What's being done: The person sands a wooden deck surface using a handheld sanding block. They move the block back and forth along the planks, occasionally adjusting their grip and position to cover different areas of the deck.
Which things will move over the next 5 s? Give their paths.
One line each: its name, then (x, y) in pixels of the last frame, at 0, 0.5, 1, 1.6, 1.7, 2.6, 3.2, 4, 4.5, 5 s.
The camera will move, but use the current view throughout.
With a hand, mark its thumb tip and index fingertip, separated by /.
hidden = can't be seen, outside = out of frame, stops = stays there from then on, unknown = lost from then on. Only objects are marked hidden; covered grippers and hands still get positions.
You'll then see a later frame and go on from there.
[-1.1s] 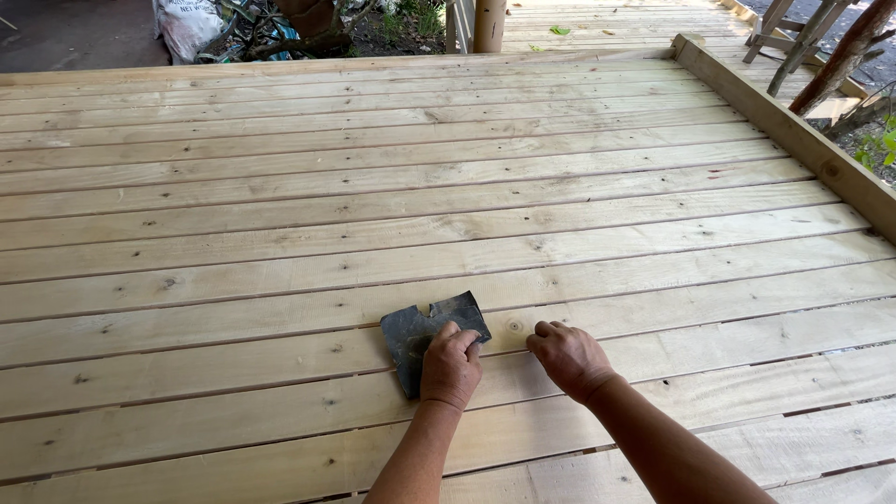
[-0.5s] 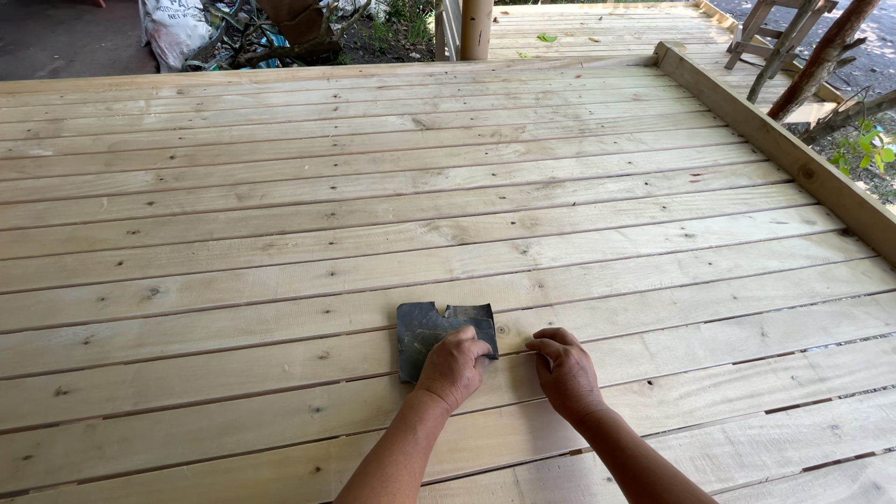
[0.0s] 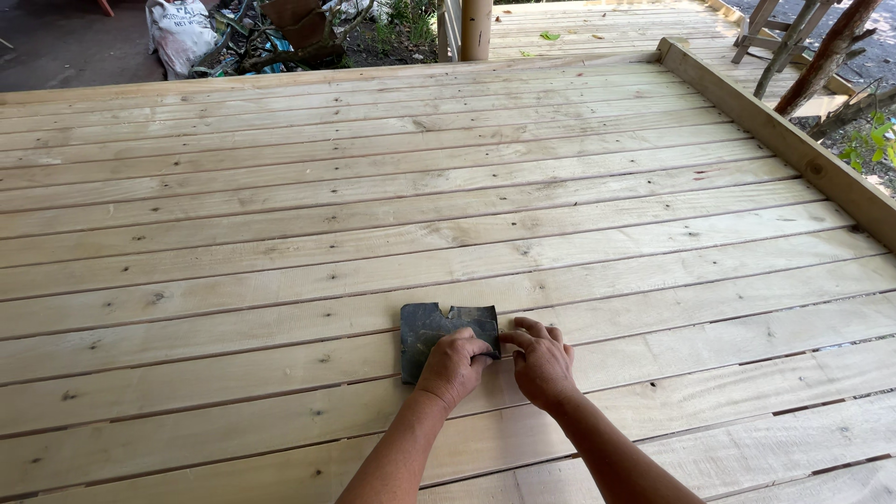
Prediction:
dark gray sandpaper sheet: (447, 337) (447, 337) (461, 332) (456, 346) (456, 353) (470, 354) (465, 352) (515, 342) (440, 352) (465, 349)
left hand: (488, 359)/(489, 352) (478, 355)/(484, 335) (469, 362)/(444, 309) (460, 372)/(399, 298) (455, 375)/(394, 300) (451, 368)/(446, 356) (441, 361)/(437, 353) (498, 352)/(496, 331) (431, 362)/(426, 338) (451, 357)/(448, 339)
right hand: (521, 355)/(501, 339) (490, 365)/(505, 316) (493, 354)/(499, 346) (496, 354)/(495, 348) (498, 355)/(494, 350) (499, 355)/(496, 351) (491, 354)/(491, 350) (546, 349)/(545, 342) (482, 359)/(478, 355) (500, 353)/(500, 352)

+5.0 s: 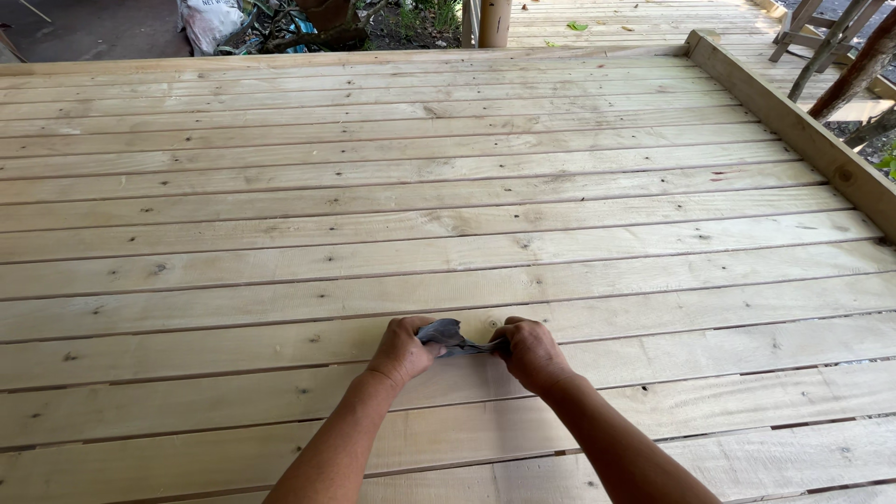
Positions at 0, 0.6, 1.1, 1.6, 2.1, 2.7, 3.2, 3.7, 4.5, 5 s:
dark gray sandpaper sheet: (458, 340) (499, 337) (420, 342) (480, 343) (461, 349) (527, 334) (428, 341) (472, 337) (705, 326) (622, 337)
left hand: (444, 348)/(442, 329) (483, 349)/(475, 331) (413, 354)/(411, 329) (464, 355)/(467, 335) (452, 356)/(455, 341) (515, 347)/(502, 326) (420, 353)/(417, 330) (464, 347)/(459, 329) (686, 331)/(685, 321) (605, 340)/(605, 329)
right hand: (492, 347)/(492, 346) (533, 347)/(532, 343) (465, 354)/(462, 353) (513, 351)/(511, 351) (503, 353)/(499, 353) (561, 345)/(559, 341) (473, 354)/(468, 351) (519, 347)/(515, 345) (735, 334)/(728, 327) (658, 343)/(650, 339)

